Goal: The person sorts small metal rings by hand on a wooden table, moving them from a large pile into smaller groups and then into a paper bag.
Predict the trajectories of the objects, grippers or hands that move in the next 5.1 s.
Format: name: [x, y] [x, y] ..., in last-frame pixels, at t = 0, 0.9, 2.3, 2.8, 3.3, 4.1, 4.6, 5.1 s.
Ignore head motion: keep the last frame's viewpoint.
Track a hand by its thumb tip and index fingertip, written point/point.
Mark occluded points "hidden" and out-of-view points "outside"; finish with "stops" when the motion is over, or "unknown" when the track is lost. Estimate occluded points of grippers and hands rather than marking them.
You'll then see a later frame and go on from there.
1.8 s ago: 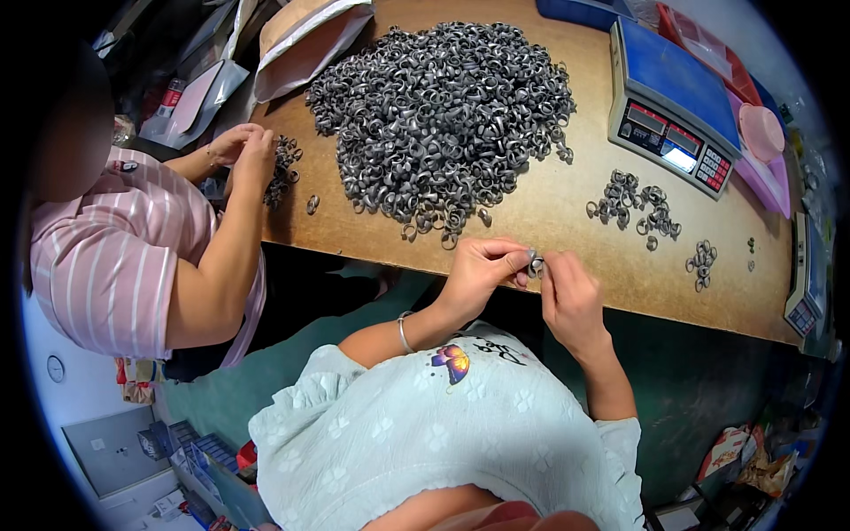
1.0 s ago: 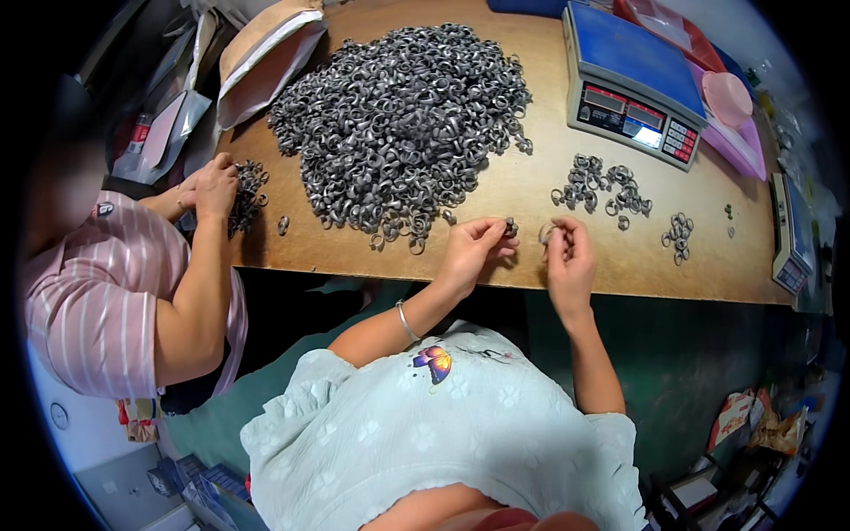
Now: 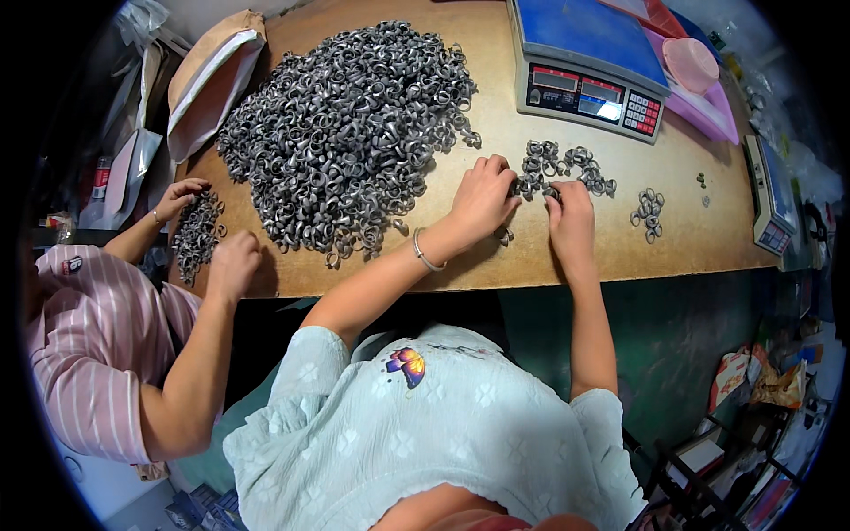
tangled bunch of metal rings: [527, 183] [510, 165] [508, 190] [510, 210] [498, 224] [487, 233] [488, 244] [485, 254]
left hand: [516, 199]/[514, 177] [504, 176]/[510, 164] [509, 201]/[517, 188] [504, 212]/[510, 201] [495, 212]/[511, 206] [499, 235]/[498, 218] [495, 250]/[495, 222] [491, 260]/[498, 237]
right hand: [547, 198]/[552, 182] [550, 199]/[552, 196] [525, 186]/[521, 177] [523, 199]/[518, 189] [517, 210]/[512, 205] [515, 235]/[516, 222] [514, 244]/[514, 230] [507, 254]/[508, 237]

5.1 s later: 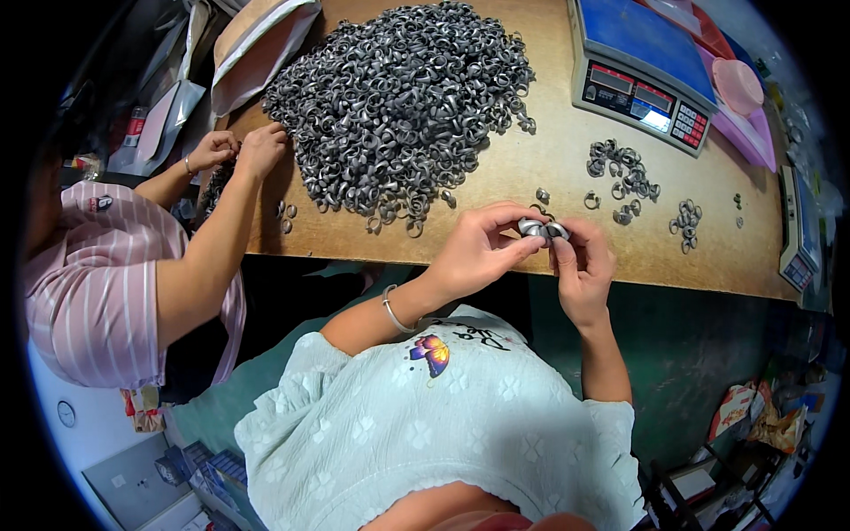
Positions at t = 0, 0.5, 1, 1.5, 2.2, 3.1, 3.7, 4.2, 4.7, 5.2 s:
tangled bunch of metal rings: [542, 230] [545, 232] [540, 240] [542, 240] [528, 262] [527, 258] [526, 266] [530, 257] [530, 251] [532, 248]
left hand: [538, 243]/[547, 221] [540, 241]/[548, 233] [529, 221]/[537, 240] [538, 256]/[541, 241] [534, 281]/[531, 272] [527, 270]/[520, 260] [526, 268]/[523, 259] [522, 236]/[526, 257] [520, 239]/[524, 252] [518, 250]/[523, 250]
right hand: [553, 240]/[556, 223] [557, 237]/[562, 225] [552, 239]/[552, 225] [564, 235]/[558, 230] [550, 254]/[538, 252] [538, 266]/[547, 257] [535, 266]/[536, 251] [541, 257]/[545, 241] [531, 260]/[536, 237] [539, 250]/[540, 238]

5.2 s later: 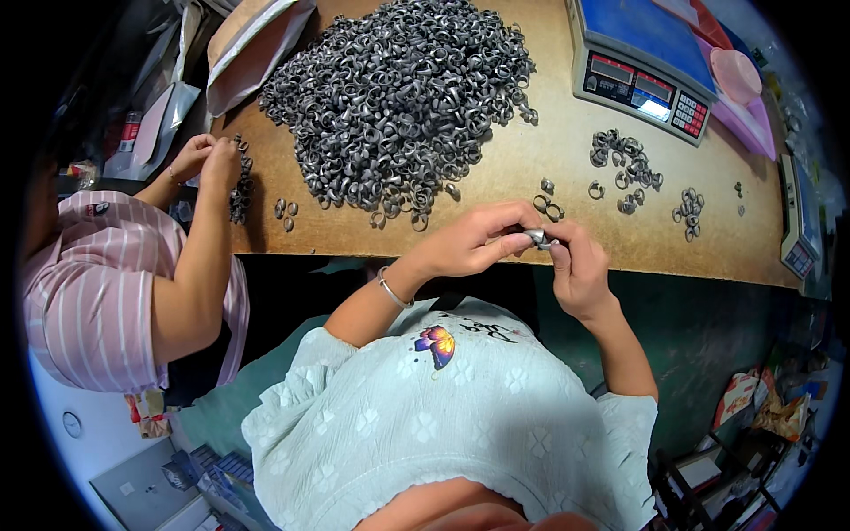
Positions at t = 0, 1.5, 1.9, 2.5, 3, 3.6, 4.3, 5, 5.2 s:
tangled bunch of metal rings: [539, 239] [537, 224] [531, 230] [534, 242] [537, 239] [529, 244] [530, 241] [516, 204] [519, 199]
left hand: [525, 241]/[530, 241] [524, 225]/[536, 215] [526, 230]/[532, 222] [532, 246]/[522, 236] [529, 233]/[522, 232] [524, 242]/[519, 238] [524, 211]/[533, 233] [517, 207]/[523, 198] [518, 206]/[523, 191]
right hand: [547, 241]/[547, 229] [544, 230]/[549, 216] [543, 236]/[542, 231] [535, 250]/[549, 242] [539, 245]/[549, 239] [534, 253]/[546, 251] [542, 239]/[546, 241] [561, 173]/[565, 169] [581, 186]/[583, 175]

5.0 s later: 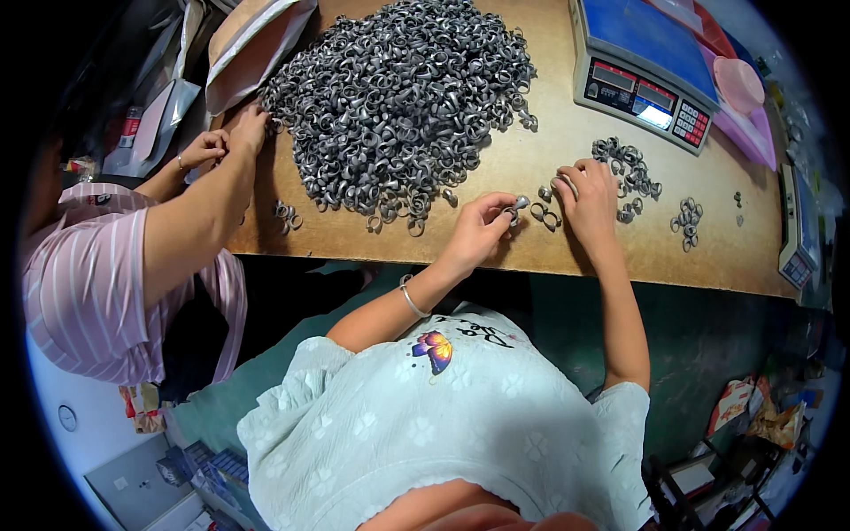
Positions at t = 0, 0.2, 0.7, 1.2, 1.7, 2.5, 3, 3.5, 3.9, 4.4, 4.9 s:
tangled bunch of metal rings: [514, 210] [517, 206] [533, 216] [536, 221] [542, 219] [544, 230] [545, 226] [545, 228] [538, 213] [534, 225] [545, 221]
left hand: [514, 213]/[521, 204] [516, 213]/[521, 197] [531, 220]/[535, 191] [520, 211]/[528, 203] [532, 230]/[533, 217] [538, 235]/[542, 219] [532, 237]/[535, 231] [534, 237]/[534, 224] [525, 223]/[533, 213] [518, 219]/[527, 236] [533, 242]/[539, 217]
right hand: [560, 179]/[564, 176] [580, 194]/[582, 183] [543, 226]/[540, 198] [534, 237]/[544, 208] [552, 230]/[554, 214] [552, 222]/[546, 222] [555, 226]/[543, 229] [559, 227]/[548, 230] [545, 230]/[546, 213] [537, 239]/[540, 223] [546, 229]/[550, 231]

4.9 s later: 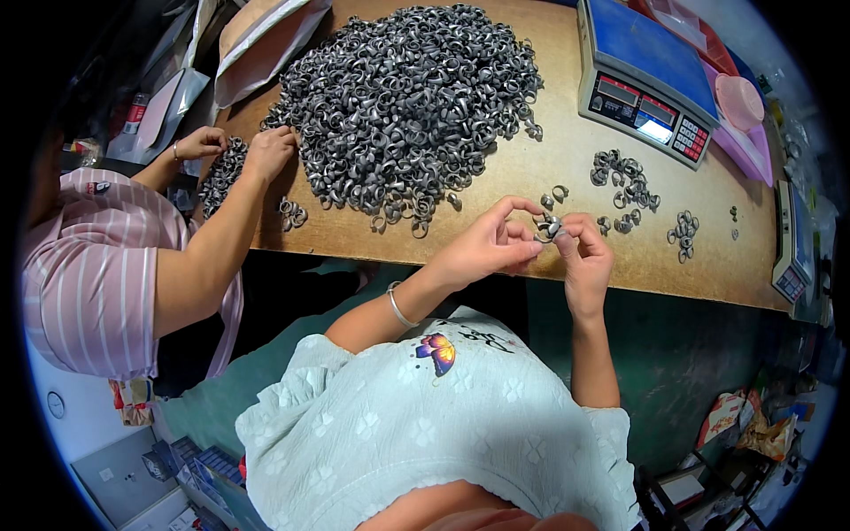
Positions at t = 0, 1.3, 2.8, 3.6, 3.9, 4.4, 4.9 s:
left hand: [536, 247]/[542, 224] [536, 238]/[536, 228] [524, 229]/[532, 218] [525, 225]/[528, 213] [523, 235]/[528, 224] [523, 237]/[540, 224] [528, 239]/[536, 232]
right hand: [548, 236]/[552, 238] [555, 230]/[562, 229] [557, 222]/[553, 216] [537, 233]/[538, 212] [544, 234]/[541, 217] [550, 240]/[543, 225] [545, 244]/[547, 232]

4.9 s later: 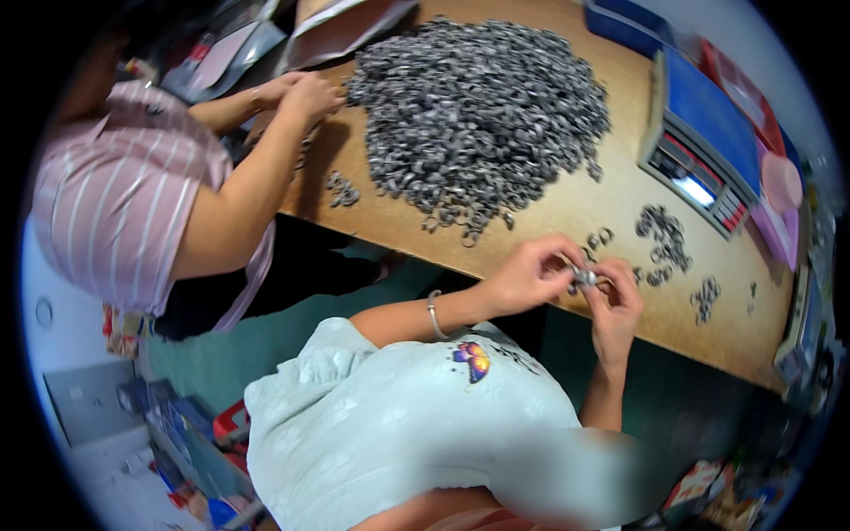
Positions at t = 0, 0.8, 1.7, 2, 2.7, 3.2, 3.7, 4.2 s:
tangled bunch of metal rings: [583, 277] [581, 282] [589, 281] [584, 274] [578, 221] [568, 220] [595, 244] [590, 237]
left hand: [569, 273]/[579, 268] [581, 284]/[579, 283] [581, 274]/[591, 272] [573, 273]/[595, 262] [576, 218]/[586, 207] [570, 210]/[578, 201] [581, 252]/[604, 217] [574, 272]/[596, 258]
right hand: [585, 281]/[589, 270] [576, 296]/[590, 291] [591, 287]/[598, 285] [596, 264]/[588, 263] [606, 254]/[614, 230] [596, 242]/[600, 226] [621, 267]/[629, 251] [635, 233]/[656, 214]

